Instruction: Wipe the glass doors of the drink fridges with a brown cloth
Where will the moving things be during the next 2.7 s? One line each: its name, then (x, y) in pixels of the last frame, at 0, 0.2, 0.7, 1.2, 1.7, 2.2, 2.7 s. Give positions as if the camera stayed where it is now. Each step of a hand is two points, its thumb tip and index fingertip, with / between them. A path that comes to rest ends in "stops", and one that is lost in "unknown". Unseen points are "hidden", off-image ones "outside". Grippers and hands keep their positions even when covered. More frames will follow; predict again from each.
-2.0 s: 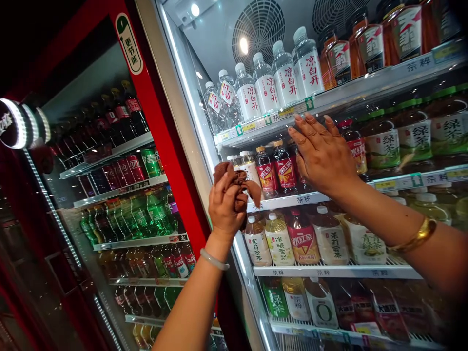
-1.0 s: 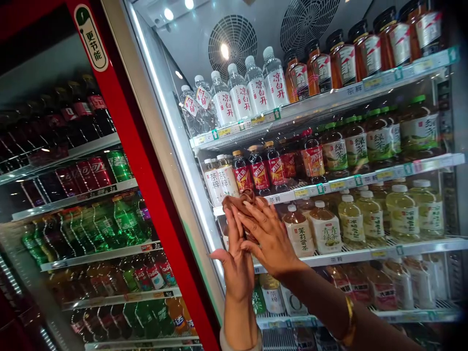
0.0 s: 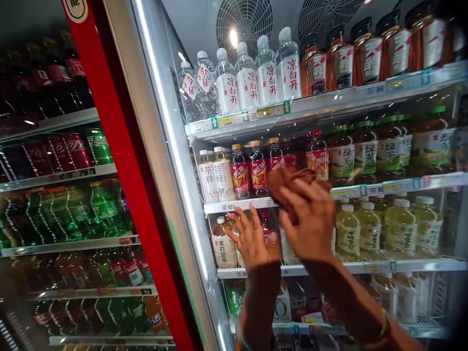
brown cloth: (291, 187) (305, 223) (343, 224) (340, 230) (382, 219) (437, 209) outside
left hand: (270, 230)/(250, 206) (277, 231)/(259, 208) (319, 241)/(291, 212) (308, 233)/(299, 209) (336, 231)/(334, 205) (370, 230)/(378, 201) (415, 233)/(417, 199)
right hand: (290, 212)/(286, 194) (308, 236)/(299, 221) (336, 238)/(340, 218) (334, 242)/(332, 224) (373, 232)/(370, 214) (427, 223)/(434, 204) outside

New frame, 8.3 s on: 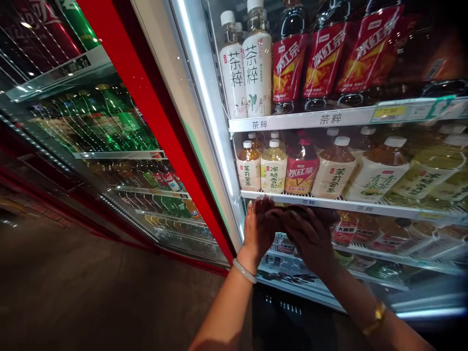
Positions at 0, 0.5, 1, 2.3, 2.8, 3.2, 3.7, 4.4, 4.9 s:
brown cloth: (301, 217) (302, 208) (278, 207) (270, 204) (274, 210) (264, 219) (260, 226) (294, 231) (341, 228)
left hand: (268, 215)/(272, 200) (258, 216)/(259, 199) (250, 211)/(252, 195) (249, 213)/(249, 198) (252, 215)/(253, 200) (245, 218)/(242, 206) (253, 219)/(248, 206) (268, 220)/(260, 208) (296, 225)/(290, 212)
right hand: (292, 226)/(283, 219) (288, 220)/(282, 213) (270, 217)/(263, 207) (265, 211)/(259, 204) (267, 220)/(258, 211) (260, 227)/(254, 218) (257, 231)/(256, 222) (290, 236)/(286, 229) (330, 232)/(330, 225)

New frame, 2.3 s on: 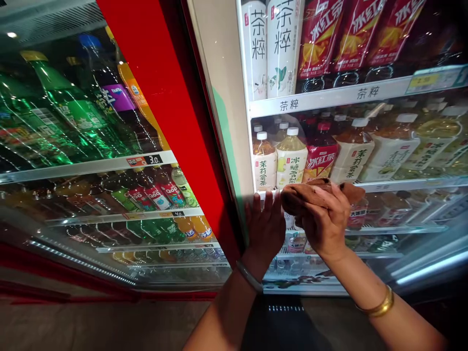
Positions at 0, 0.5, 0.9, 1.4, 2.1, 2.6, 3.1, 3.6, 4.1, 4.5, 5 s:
brown cloth: (314, 198) (316, 204) (301, 219) (296, 229) (332, 226) (381, 210) (411, 206) (381, 216) (376, 222) (380, 216) (444, 211)
left hand: (278, 216)/(278, 197) (278, 218)/(280, 199) (272, 224)/(271, 209) (277, 223)/(272, 208) (294, 221)/(289, 207) (326, 219)/(323, 205) (358, 224)/(367, 207) (356, 221)/(364, 206) (355, 222)/(367, 208) (361, 222)/(367, 206) (423, 224)/(442, 206)
right hand: (305, 208)/(304, 199) (303, 220)/(301, 209) (294, 231)/(289, 221) (289, 237)/(288, 225) (324, 232)/(321, 226) (365, 218)/(368, 209) (389, 214)/(397, 204) (372, 224)/(377, 215) (369, 228)/(369, 223) (371, 224)/(373, 217) (422, 214)/(426, 206)

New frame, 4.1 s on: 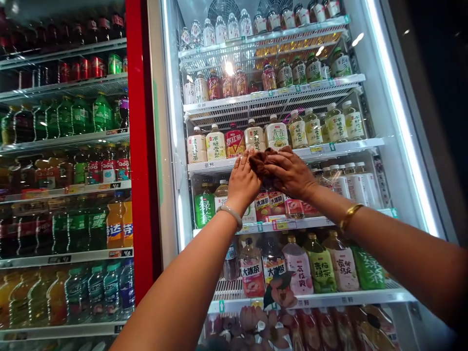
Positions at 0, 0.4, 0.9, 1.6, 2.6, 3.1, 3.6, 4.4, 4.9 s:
brown cloth: (268, 163) (271, 159) (317, 151) (317, 134) (325, 142) (349, 125) (369, 141) (386, 144) (395, 146)
left hand: (260, 173)/(257, 153) (263, 171)/(259, 154) (306, 161)/(300, 139) (305, 163)/(304, 141) (313, 163)/(311, 142) (341, 158)/(339, 133) (369, 160)/(370, 137) (441, 152)/(414, 132) (407, 169)/(389, 144)
right hand: (272, 176)/(264, 166) (274, 174)/(268, 162) (311, 161)/(304, 151) (315, 151)/(315, 137) (320, 159)/(318, 145) (344, 145)/(342, 131) (360, 157)/(356, 141) unknown

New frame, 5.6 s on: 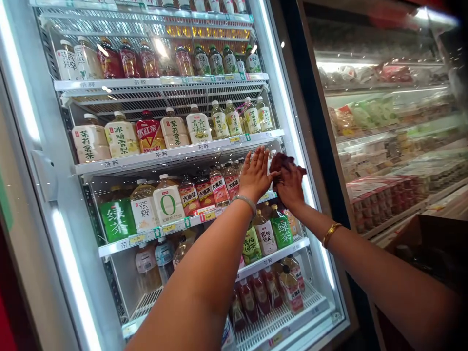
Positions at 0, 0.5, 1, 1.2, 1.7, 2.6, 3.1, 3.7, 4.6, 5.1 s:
brown cloth: (285, 167) (275, 172) (271, 165) (276, 153) (268, 164) (263, 166) (246, 175) (231, 194) (216, 192) (210, 197)
left hand: (276, 172)/(266, 151) (271, 170)/(261, 151) (267, 171)/(258, 152) (268, 176)/(256, 157) (248, 174)/(235, 153) (238, 194)/(224, 172) (230, 200)/(216, 176) (218, 199)/(203, 175) (179, 201)/(171, 179) (173, 206)/(171, 184)
right hand: (279, 176)/(277, 164) (267, 177)/(269, 163) (264, 172)/(261, 159) (269, 165)/(269, 150) (260, 175)/(261, 161) (255, 179)/(256, 163) (236, 187)/(237, 172) (226, 206)/(221, 193) (210, 205)/(204, 191) (205, 210)/(199, 196)

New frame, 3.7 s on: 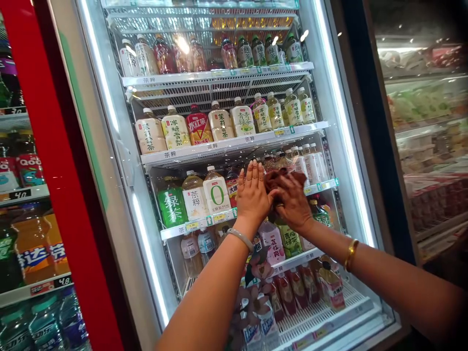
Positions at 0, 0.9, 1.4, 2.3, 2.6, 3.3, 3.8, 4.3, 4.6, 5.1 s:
brown cloth: (284, 183) (270, 180) (265, 184) (233, 177) (226, 187) (229, 159) (197, 182) (193, 192) (191, 204) (182, 218)
left hand: (276, 186)/(258, 163) (237, 188)/(230, 166) (232, 192)/(230, 171) (207, 191)/(202, 171) (207, 192)/(202, 172) (204, 197)/(201, 175) (223, 203)/(212, 174) (200, 196)/(199, 176) (205, 211)/(196, 190) (189, 221)/(194, 204)
right hand: (277, 194)/(274, 181) (263, 193)/(258, 179) (259, 198)/(254, 184) (231, 193)/(224, 180) (227, 207)/(217, 196) (227, 179)/(219, 164) (208, 195)/(200, 169) (208, 174)/(198, 163) (198, 192)/(183, 179) (197, 196)/(178, 184)

